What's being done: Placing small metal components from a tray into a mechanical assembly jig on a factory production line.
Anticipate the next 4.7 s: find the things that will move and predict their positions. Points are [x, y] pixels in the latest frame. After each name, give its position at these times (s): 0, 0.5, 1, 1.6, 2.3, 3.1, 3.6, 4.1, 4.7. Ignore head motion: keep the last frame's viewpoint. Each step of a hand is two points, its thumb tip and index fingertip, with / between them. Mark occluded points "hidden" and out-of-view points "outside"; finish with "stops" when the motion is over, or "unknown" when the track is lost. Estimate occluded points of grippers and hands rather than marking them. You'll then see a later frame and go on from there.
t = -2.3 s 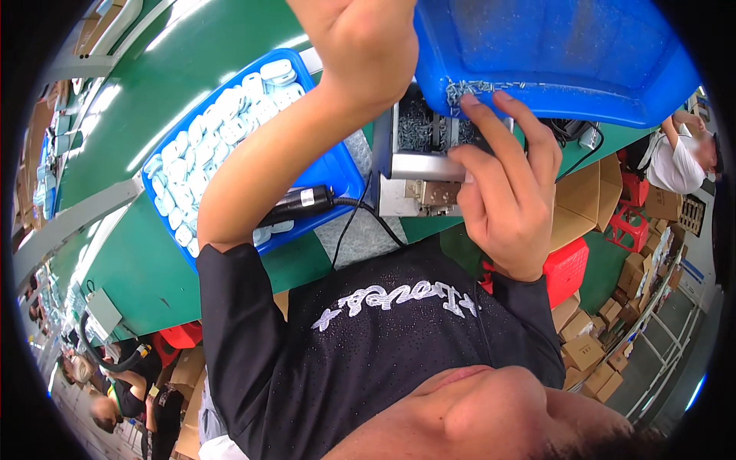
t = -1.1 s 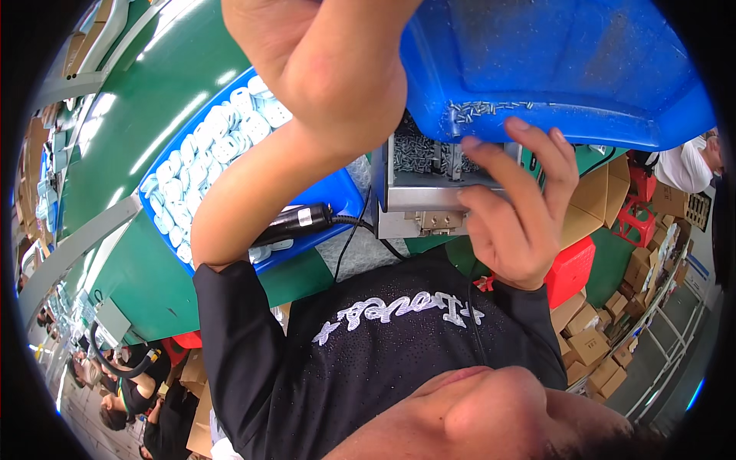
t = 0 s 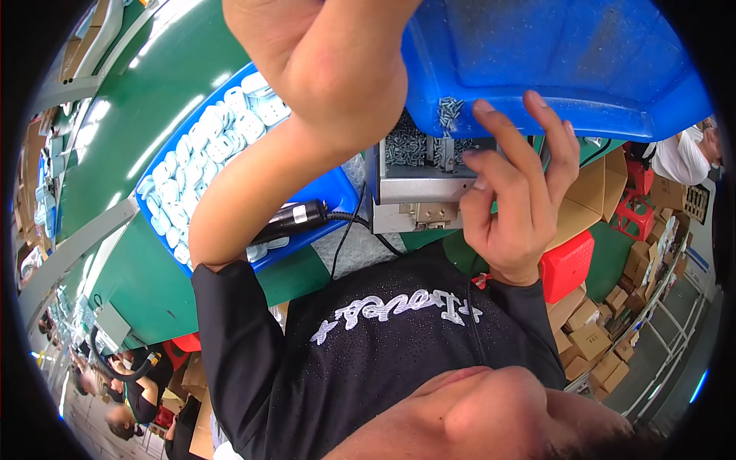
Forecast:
empty blue plastic tray: [554, 55] [554, 58] [544, 58] [553, 56] [567, 61] [565, 93] [605, 178] [519, 185] [420, 113]
white and silver screw feeder machine: [430, 175] [430, 175] [430, 175] [430, 175] [430, 175] [430, 175] [436, 134] [382, 116] [387, 152]
left hand: outside outside outside outside outside outside [459, 96]/[463, 58] [394, 62]/[386, 18] outside
right hand: [475, 168]/[472, 166] [454, 178]/[456, 181] [449, 185]/[460, 177] [453, 183]/[458, 181] [488, 184]/[488, 181] [617, 178]/[617, 148] [590, 272]/[601, 256] [556, 288]/[584, 281] [502, 183]/[518, 155]

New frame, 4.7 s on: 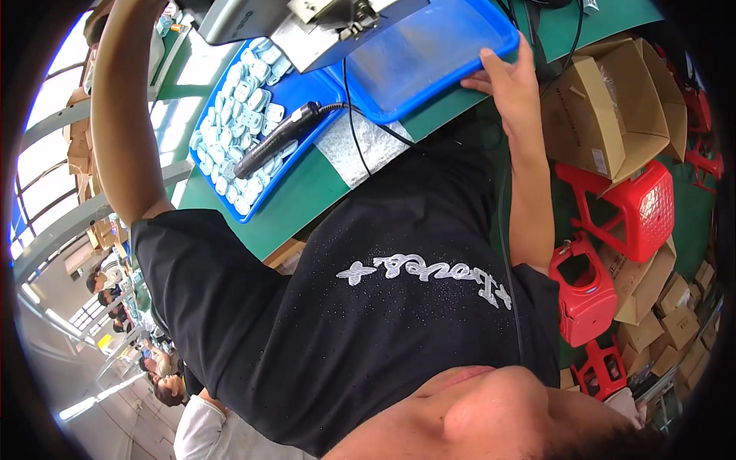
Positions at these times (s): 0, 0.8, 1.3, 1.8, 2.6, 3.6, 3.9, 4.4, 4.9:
empty blue plastic tray: [423, 48] [419, 63] [412, 61] [392, 32] stops
white and silver screw feeder machine: [293, 17] [361, 24] [378, 22] [371, 14] stops
left hand: outside outside outside [396, 148]/[407, 95] [551, 145]/[566, 112] [358, 183]/[342, 172] [363, 183]/[348, 173] [365, 169]/[361, 167] [362, 170]/[362, 167]
right hand: [483, 49]/[501, 31] [474, 41]/[494, 26] [484, 51]/[500, 39] [558, 85]/[523, 42] [533, 153]/[529, 117] outside/[608, 6] unknown

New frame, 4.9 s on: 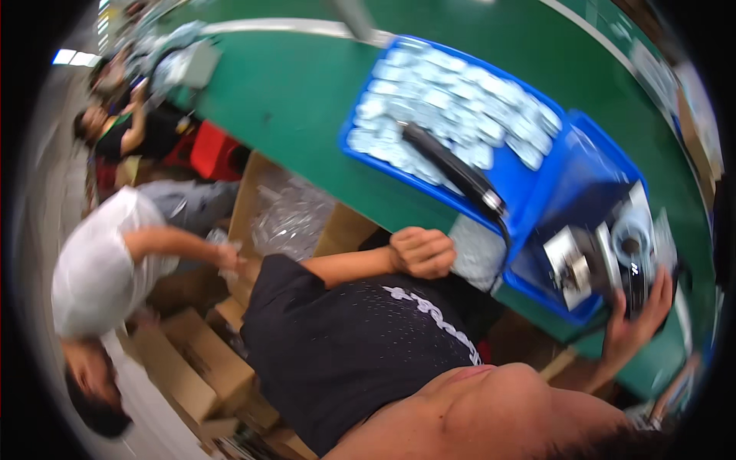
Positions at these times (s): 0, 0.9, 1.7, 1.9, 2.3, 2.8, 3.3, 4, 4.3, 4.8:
white and silver screw feeder machine: [598, 247] [598, 247] [598, 247] [598, 247] [598, 247] [598, 247] [598, 247] [598, 247] [598, 247] [587, 257]
light blue handheld fan: [634, 251] [640, 298] [640, 298] [640, 298] [640, 298] [640, 298] [640, 298] [632, 265] [627, 249] [617, 220]
black electric screwdriver: [453, 168] [453, 168] [494, 238] [537, 294] [517, 404] [444, 406] [289, 129] [290, 93] stops
thin black power cable: [495, 273] [495, 273] [475, 258] [487, 181] [484, 227] [485, 267] [485, 267] [485, 267] [485, 267] [475, 273]
left hand: [450, 253]/[453, 252] [424, 289]/[429, 291] [451, 257]/[463, 253] [462, 190]/[472, 184] [454, 249]/[463, 233] [439, 350]/[459, 346] [278, 117]/[290, 118] [395, 89]/[402, 64] [544, 216]/[594, 180] [579, 245]/[633, 168]
right hand: [625, 294]/[658, 274] [496, 320]/[501, 314] [472, 353]/[476, 355] [485, 415]/[489, 410] outside outside [338, 275]/[334, 265] [512, 278]/[526, 278] [516, 282]/[531, 288] [508, 260]/[513, 268]

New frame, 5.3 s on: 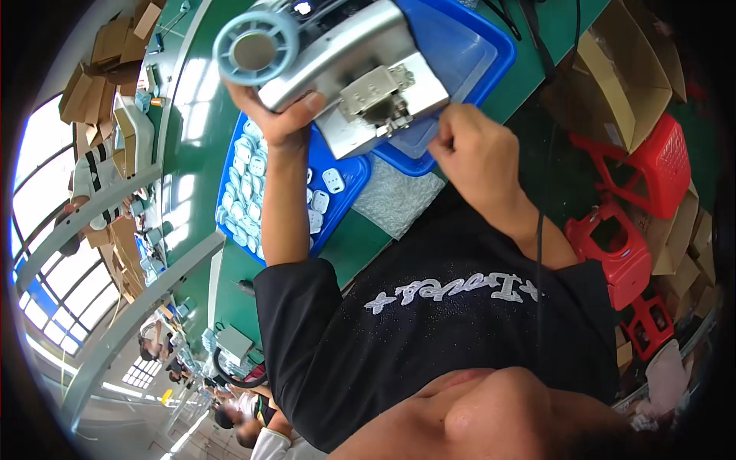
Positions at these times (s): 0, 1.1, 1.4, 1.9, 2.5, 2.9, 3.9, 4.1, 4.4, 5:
white and silver screw feeder machine: [345, 67] [335, 68] [344, 93] [344, 93] [344, 93] [344, 93] [344, 93] [344, 93] [355, 68] [369, 37]
light blue handheld fan: [270, 40] [308, 34] [311, 44] [311, 44] [311, 44] [311, 44] [311, 44] [311, 44] [344, 33] [346, 14]
thin black power cable: hidden [471, 101] [475, 113] [467, 80] [461, 57] [491, 65] stops
left hand: [306, 101]/[247, 44] [308, 106]/[246, 49] [333, 168]/[278, 136] [396, 161]/[377, 145] [432, 163]/[425, 142] [460, 273]/[464, 236] [230, 238]/[223, 169] [275, 150]/[230, 77] [240, 103]/[259, 36] [251, 97]/[262, 32]
right hand: [446, 135]/[452, 134] [501, 143]/[500, 106] [484, 168]/[477, 146] [415, 139]/[408, 126] [503, 77]/[507, 69] [514, 208]/[481, 171] [544, 51]/[525, 21] [471, 8]/outside [384, 73]/[383, 28] [392, 50]/outside

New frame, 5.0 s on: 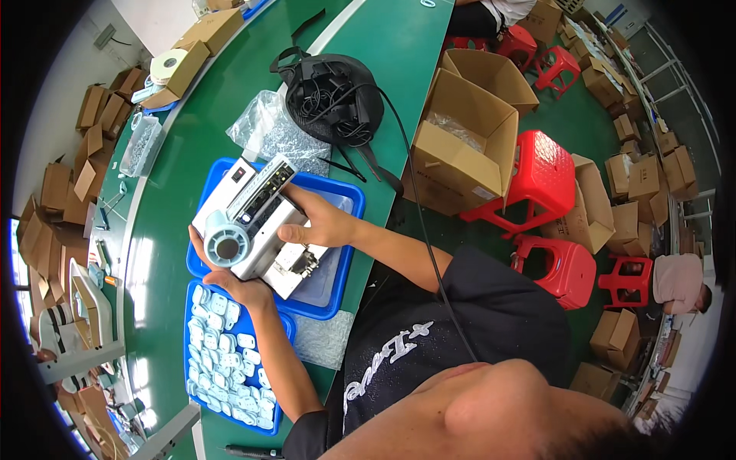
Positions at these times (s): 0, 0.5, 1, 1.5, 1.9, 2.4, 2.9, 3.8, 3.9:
black helmet with straps: [333, 100] [333, 100] [333, 100] [333, 100] [333, 100] [332, 96] [328, 99] [350, 91] [350, 91]
left hand: [199, 286]/[191, 229] [215, 288]/[200, 231] [274, 265]/[193, 211] [265, 270]/[206, 236] [332, 332]/[316, 319] [331, 331]/[316, 318] [330, 332]/[315, 318] stops
right hand: [278, 236]/[260, 190] [331, 189]/[321, 176] [346, 216]/[343, 204] [353, 157]/[360, 153] [346, 170]/[350, 162] [328, 116]/[345, 71] [323, 131]/[330, 88] [371, 139]/[372, 112] [366, 145]/[367, 119]

